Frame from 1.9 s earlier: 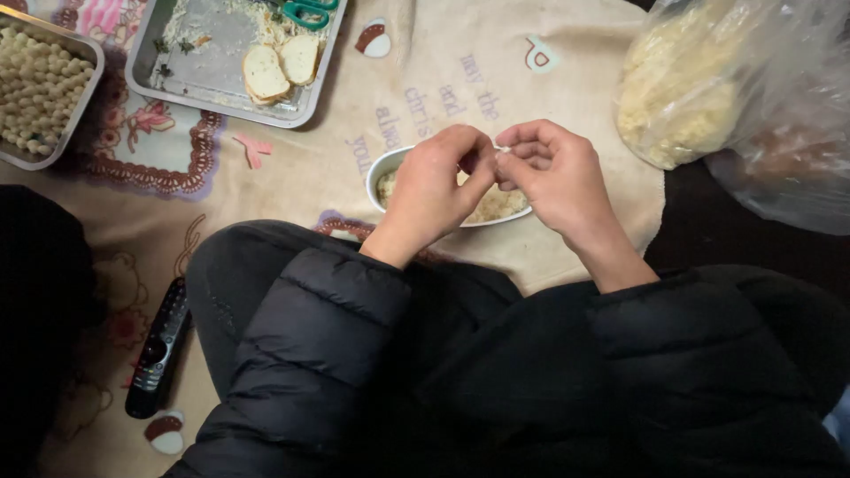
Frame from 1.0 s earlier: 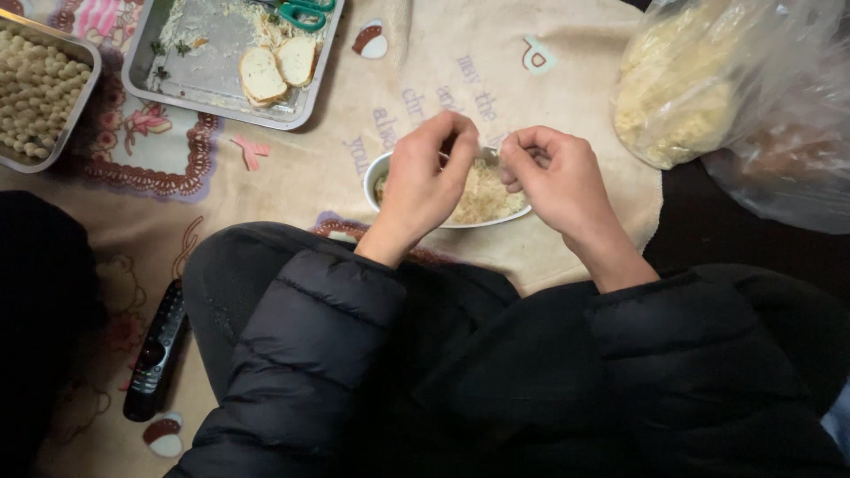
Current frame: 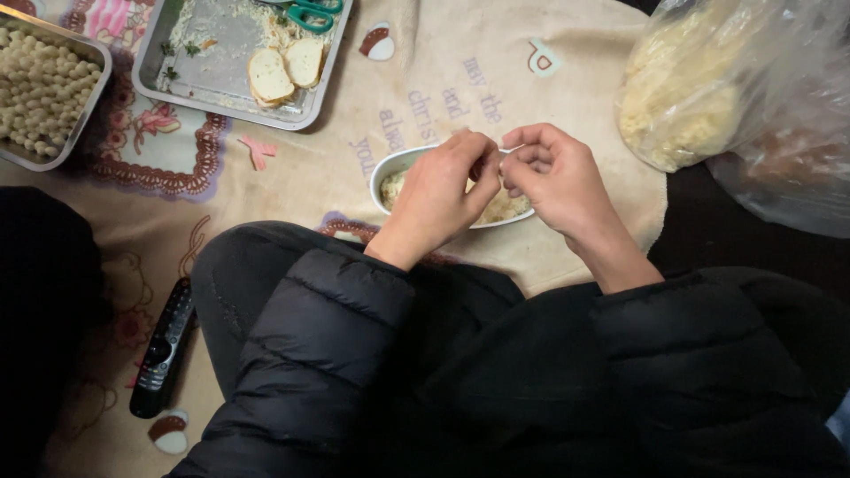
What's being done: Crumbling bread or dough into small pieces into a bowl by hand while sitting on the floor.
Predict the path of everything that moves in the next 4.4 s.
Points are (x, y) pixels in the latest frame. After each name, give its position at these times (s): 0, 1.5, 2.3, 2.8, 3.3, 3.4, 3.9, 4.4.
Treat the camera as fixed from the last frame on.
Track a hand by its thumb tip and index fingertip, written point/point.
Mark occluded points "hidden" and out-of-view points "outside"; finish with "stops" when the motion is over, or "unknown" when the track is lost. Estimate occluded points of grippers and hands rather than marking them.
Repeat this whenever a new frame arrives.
left hand: (496, 168)/(488, 166) (484, 154)/(485, 157) (481, 166)/(478, 164) (474, 175)/(474, 169) (469, 211)/(461, 209) (455, 213)/(459, 210) (424, 190)/(424, 176) (395, 160)/(401, 140)
right hand: (505, 168)/(505, 145) (519, 163)/(512, 155) (503, 162)/(509, 154) (507, 174)/(508, 164) (492, 148)/(492, 142) (490, 139)/(489, 132) (483, 112)/(488, 111) (526, 112)/(526, 98)

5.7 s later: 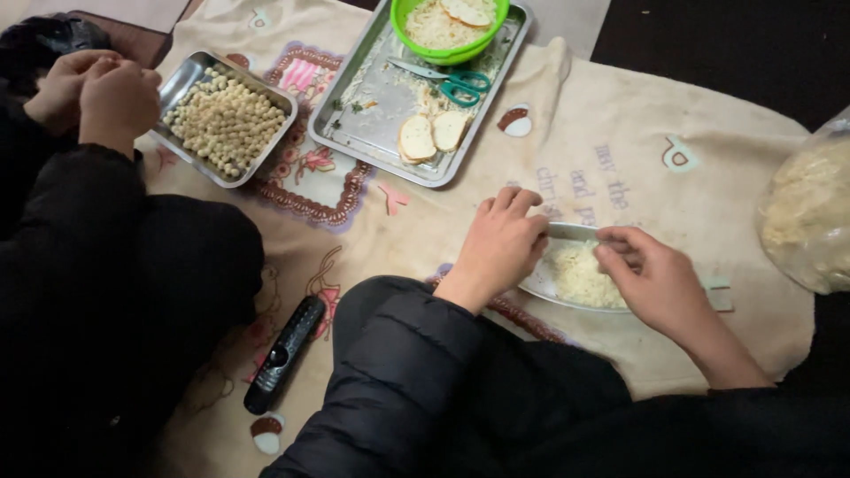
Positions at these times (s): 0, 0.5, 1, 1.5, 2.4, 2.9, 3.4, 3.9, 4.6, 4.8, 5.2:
small piece of white bread: hidden (585, 256) (590, 257) (595, 258) (606, 241) (599, 244) (612, 241) (633, 240) (657, 249) (642, 246) (612, 250)
left hand: (541, 239)/(540, 229) (585, 262)/(588, 248) (580, 253)/(580, 248) (579, 250)/(591, 239) (587, 244)/(583, 239) (593, 256)/(588, 244) (585, 240)/(584, 236) (580, 250)/(582, 247) (572, 277)/(585, 270) (586, 260)/(603, 256) (607, 255)/(604, 251)
right hand: (603, 257)/(600, 241) (601, 255)/(584, 252) (600, 253)/(589, 253) (609, 243)/(591, 248) (613, 239)/(606, 241) (607, 242)/(604, 244) (621, 242)/(612, 248) (638, 246)/(636, 242) (672, 234)/(651, 226) (648, 242)/(642, 226) (618, 257)/(613, 231)

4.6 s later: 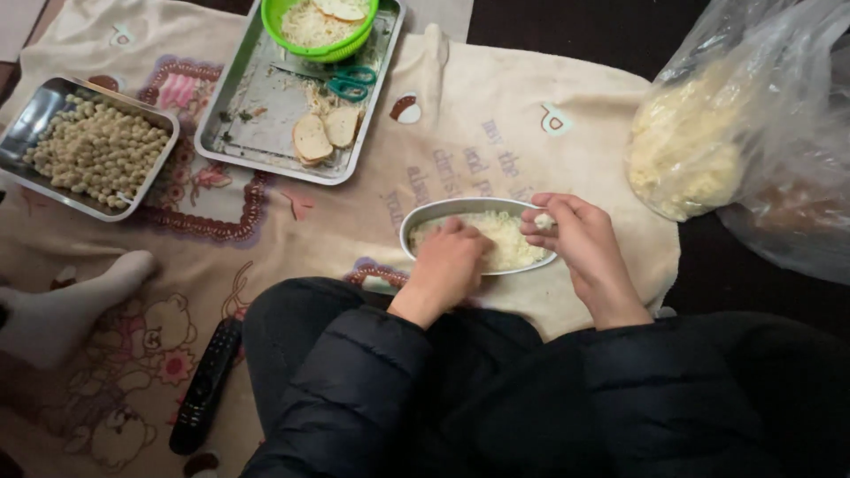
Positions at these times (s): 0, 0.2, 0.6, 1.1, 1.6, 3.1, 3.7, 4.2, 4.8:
small piece of white bread: (543, 220) (530, 219) (504, 227) (503, 219) (514, 219) (510, 216) (512, 213) (523, 207) (494, 212)
left hand: (477, 260)/(489, 250) (483, 242)/(498, 235) (496, 234)/(494, 230) (491, 223)/(483, 215) (478, 213)/(481, 209) (483, 212)/(479, 220) (490, 226)/(485, 223) (490, 228)/(485, 221) (479, 219)/(476, 217)
right hand: (553, 204)/(535, 199) (533, 215)/(527, 200) (512, 233)/(505, 209) (514, 220)/(509, 197) (522, 217)/(513, 205) (516, 220)/(504, 200) (508, 223)/(505, 201) (514, 218)/(512, 195) (505, 213)/(501, 200)

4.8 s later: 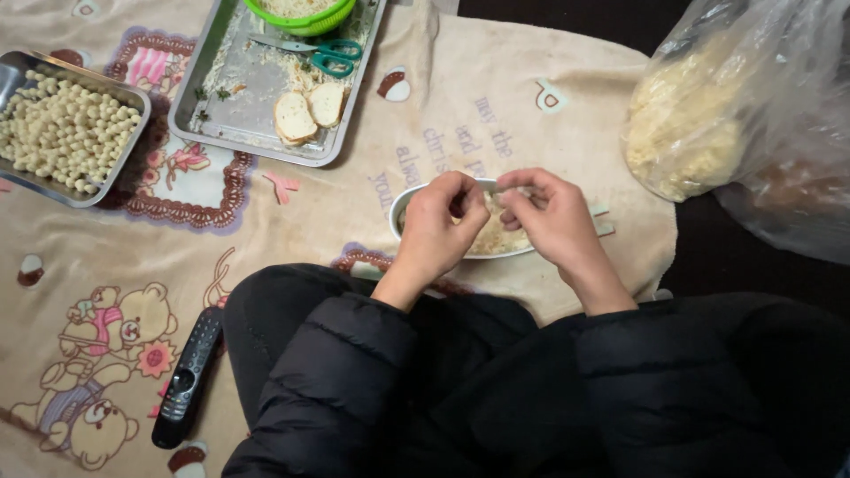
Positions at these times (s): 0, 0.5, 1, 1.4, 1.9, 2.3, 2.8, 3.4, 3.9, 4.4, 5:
small piece of white bread: (495, 197) (491, 199) (510, 188) (495, 200) (501, 194) (503, 194) (496, 198) (503, 195) (511, 190) (514, 202) (500, 200)
right hand: (506, 198)/(502, 184) (492, 203)/(493, 205) (513, 191)/(511, 198) (497, 198)/(496, 211) (506, 193)/(501, 205) (508, 191)/(504, 204) (503, 194)/(497, 206) (513, 190)/(507, 202) (515, 188)/(511, 196) (524, 183)/(504, 192) (517, 202)/(511, 182)

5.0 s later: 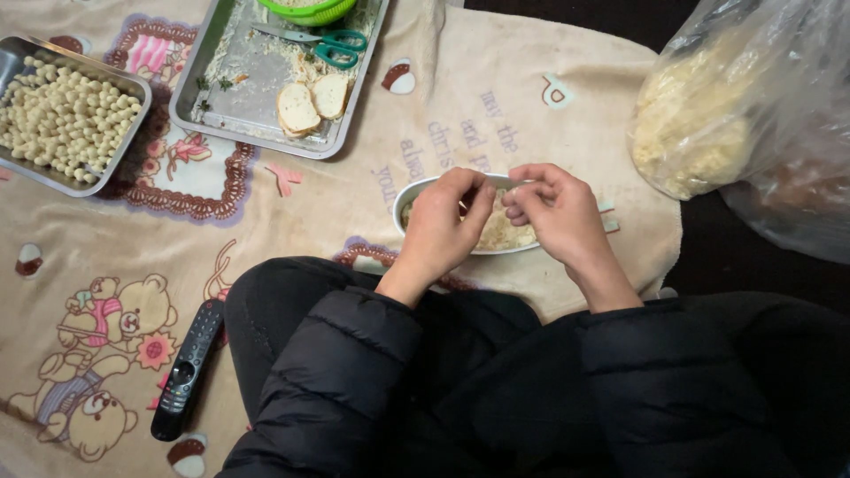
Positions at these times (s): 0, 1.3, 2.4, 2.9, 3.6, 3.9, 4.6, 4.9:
left hand: (489, 194)/(486, 194) (494, 197)/(488, 195) (495, 209)/(492, 201) (482, 194)/(480, 190) (484, 203)/(483, 202) (446, 189)/(451, 180) (427, 203)/(433, 212) (428, 204)/(432, 212)
right hand: (519, 196)/(513, 175) (511, 188)/(506, 192) (513, 196)/(499, 184) (513, 193)/(510, 196) (509, 198)/(510, 190) (519, 195)/(512, 183) (505, 189)/(502, 182) (506, 188)/(503, 181)

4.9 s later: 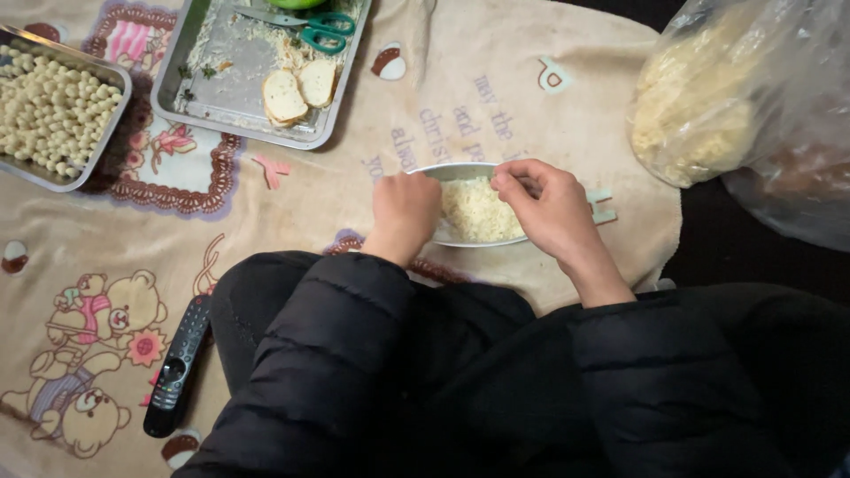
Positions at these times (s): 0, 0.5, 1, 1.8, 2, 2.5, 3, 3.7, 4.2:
small piece of white bread: hidden (474, 189) (482, 192) (491, 191) (513, 191) (485, 189) (497, 184) stops
left hand: (420, 195)/(424, 202) (462, 202)/(463, 201) (476, 205)/(474, 201) (479, 199)/(478, 191) (470, 186)/(473, 185) (476, 200)/(474, 196) (461, 184)/(465, 182) (474, 192)/(474, 194) (480, 202)/(476, 197)
right hand: (498, 179)/(495, 172) (489, 181)/(473, 183) (488, 192)/(485, 187) (502, 192)/(499, 178) (516, 186)/(511, 178) (487, 197)/(486, 189) (499, 186)/(494, 201) (505, 184)/(497, 199) (499, 188)/(495, 196)

